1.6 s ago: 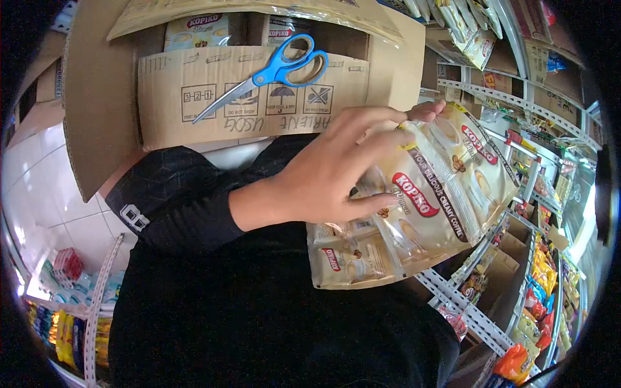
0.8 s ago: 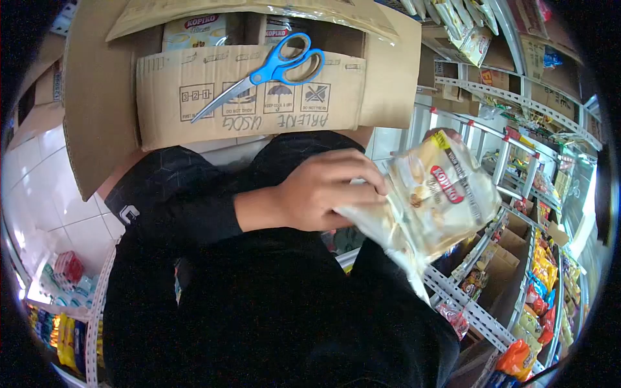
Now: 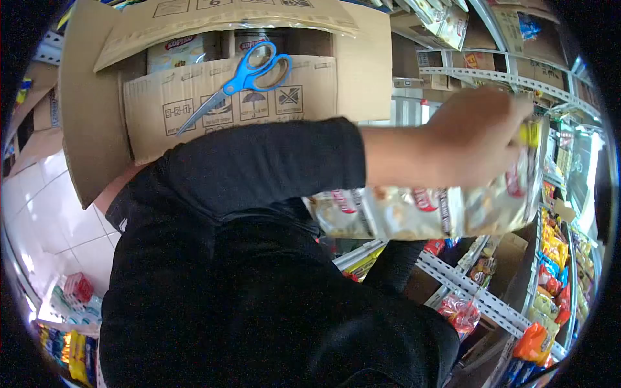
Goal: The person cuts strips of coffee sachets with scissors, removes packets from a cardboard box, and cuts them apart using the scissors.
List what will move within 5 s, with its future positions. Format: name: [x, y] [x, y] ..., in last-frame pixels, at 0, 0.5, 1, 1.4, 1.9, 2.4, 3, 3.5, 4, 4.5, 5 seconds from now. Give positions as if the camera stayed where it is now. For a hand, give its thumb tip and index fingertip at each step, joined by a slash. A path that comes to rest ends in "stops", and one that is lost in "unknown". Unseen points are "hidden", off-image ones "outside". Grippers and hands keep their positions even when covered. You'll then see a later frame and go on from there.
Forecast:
Kopiko coffee sachet strip (short): [441, 204] [440, 127] [471, 200] [472, 221] [480, 189] [466, 143] [460, 170] [386, 138] [441, 103] [451, 28] [458, 27]
left hand: [519, 153]/[511, 132] [514, 25]/[503, 2] [466, 68]/[444, 35] [423, 177]/[409, 167] [434, 139]/[435, 126] [459, 163]/[459, 98] [374, 131]/[388, 145] [363, 187]/[375, 139] [342, 109]/[340, 75] [254, 95]/[251, 82] [247, 108]/[242, 86]
right hand: [420, 226]/[426, 185] [381, 218]/[382, 185] [484, 235]/[498, 220] [490, 197]/[498, 181] [514, 202]/[518, 190] [475, 178]/[470, 157] [487, 215]/[495, 188] [424, 159]/[418, 122] [466, 128]/[469, 113] [457, 42]/[461, 42] [436, 14]/[450, 27]

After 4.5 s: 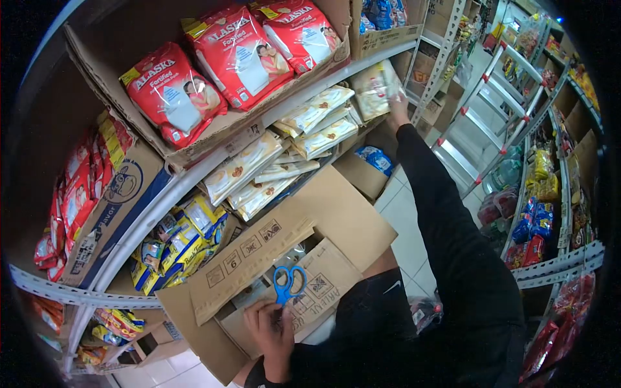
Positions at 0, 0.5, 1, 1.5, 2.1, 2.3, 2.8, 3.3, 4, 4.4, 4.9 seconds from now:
Kopiko coffee sachet strip (short): [376, 89] [376, 85] [360, 107] [360, 107] [360, 107] [360, 107] [360, 107] hidden hidden hidden hidden
blue-handled scissors: [284, 293] [285, 292] [294, 294] [267, 311] [312, 326] [303, 326] [318, 295] [311, 276] [324, 246] [346, 228] [351, 230]
Kopiko coffee sachet strip (long): [238, 303] [238, 303] [238, 303] [238, 303] [238, 303] [238, 303] [238, 303] [260, 304] [258, 310] [261, 309] [217, 337]
open cardboard box: [277, 272] [277, 272] [277, 272] [275, 286] [293, 305] [292, 304] [291, 304] [291, 303] [285, 303] [284, 304] [276, 291]
left hand: [286, 311]/[279, 309] [292, 314]/[281, 306] [284, 312]/[279, 297] [256, 332]/[247, 320] [298, 344]/[295, 338] [291, 338]/[288, 327] [264, 316]/[252, 300] [280, 314]/[272, 286] [259, 303]/[243, 287] [262, 303]/[257, 289] [196, 350]/[179, 331]
right hand: [391, 93]/[394, 88] [356, 102]/[375, 93] [377, 163]/[377, 158] [321, 276]/[311, 258] [316, 329]/[309, 323] [318, 324]/[311, 317] [325, 295]/[320, 288] [318, 287]/[316, 278] [323, 274]/[319, 269] [336, 260]/[332, 257] [341, 258]/[338, 253]

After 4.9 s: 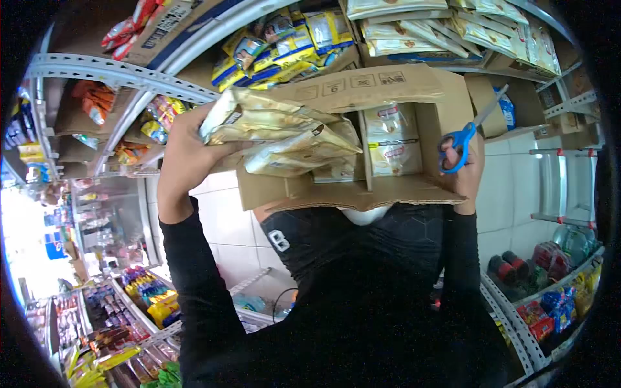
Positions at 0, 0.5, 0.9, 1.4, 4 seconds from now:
blue-handled scissors: [466, 135] [467, 135] [469, 133] [289, 107] hidden
Kopiko coffee sachet strip (long): [281, 131] [203, 153] [201, 152] [161, 175] hidden
open cardboard box: [361, 141] [348, 140] [360, 133] [369, 139] [369, 139]
left hand: [244, 144]/[238, 116] [122, 181]/[107, 162] [104, 188]/[94, 173] [85, 204]/[66, 186] unknown
right hand: [448, 148]/[447, 142] [449, 147]/[447, 142] [450, 152]/[452, 143] [293, 144]/[294, 122] unknown

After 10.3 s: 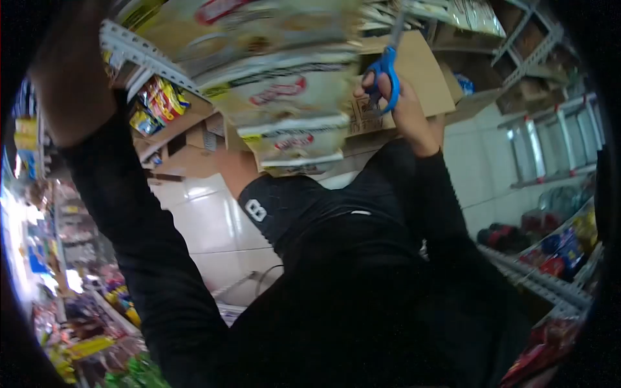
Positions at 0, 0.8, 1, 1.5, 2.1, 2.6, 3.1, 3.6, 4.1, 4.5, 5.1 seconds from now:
blue-handled scissors: [388, 60] [416, 130] [404, 141] [408, 148] [433, 177] [425, 205] [426, 203] [423, 204] stops
Kopiko coffee sachet strip (long): [277, 78] [267, 120] [305, 119] [354, 184] [332, 183] [333, 196] [340, 197] stops
right hand: [378, 76]/[368, 83] [400, 139]/[396, 138] [397, 150]/[389, 144] [386, 165]/[387, 155] [439, 200]/[444, 186] [455, 227]/[442, 206] [451, 223]/[439, 203] [450, 224]/[434, 205] [441, 213]/[434, 207] [439, 210]/[432, 206] [450, 208]/[438, 204]

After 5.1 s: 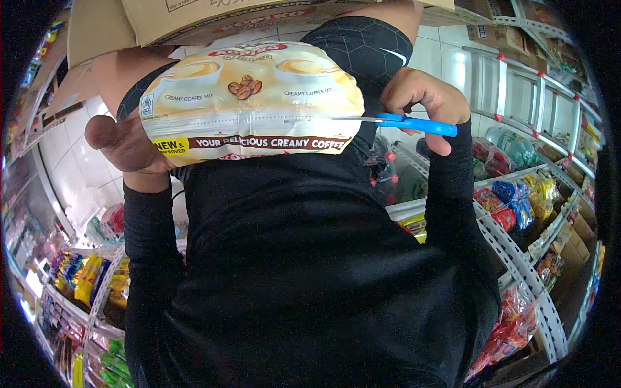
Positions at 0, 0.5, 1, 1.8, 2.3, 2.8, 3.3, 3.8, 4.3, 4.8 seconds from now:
blue-handled scissors: [392, 120] [385, 117] [384, 120] [377, 121] [374, 120] [373, 121] [378, 119] [382, 115] stops
Kopiko coffee sachet strip (long): [252, 105] [255, 104] [257, 105] [265, 105] [262, 105] [265, 107] [263, 108] [265, 106] stops
left hand: [74, 139]/[175, 65] [75, 139]/[175, 69] [81, 139]/[164, 63] [96, 128]/[190, 88] [102, 123]/[190, 79] [94, 130]/[196, 83] [106, 115]/[195, 77] [113, 105]/[206, 77] [129, 96]/[220, 82] [136, 84]/[227, 74]
right hand: [452, 154]/[418, 129] [442, 155]/[406, 128] [432, 158]/[409, 126] [432, 152]/[393, 128] [426, 155]/[385, 126] [412, 150]/[371, 124] [404, 146]/[367, 121] [406, 138]/[335, 115] [376, 142]/[307, 95] [363, 137]/[302, 80]

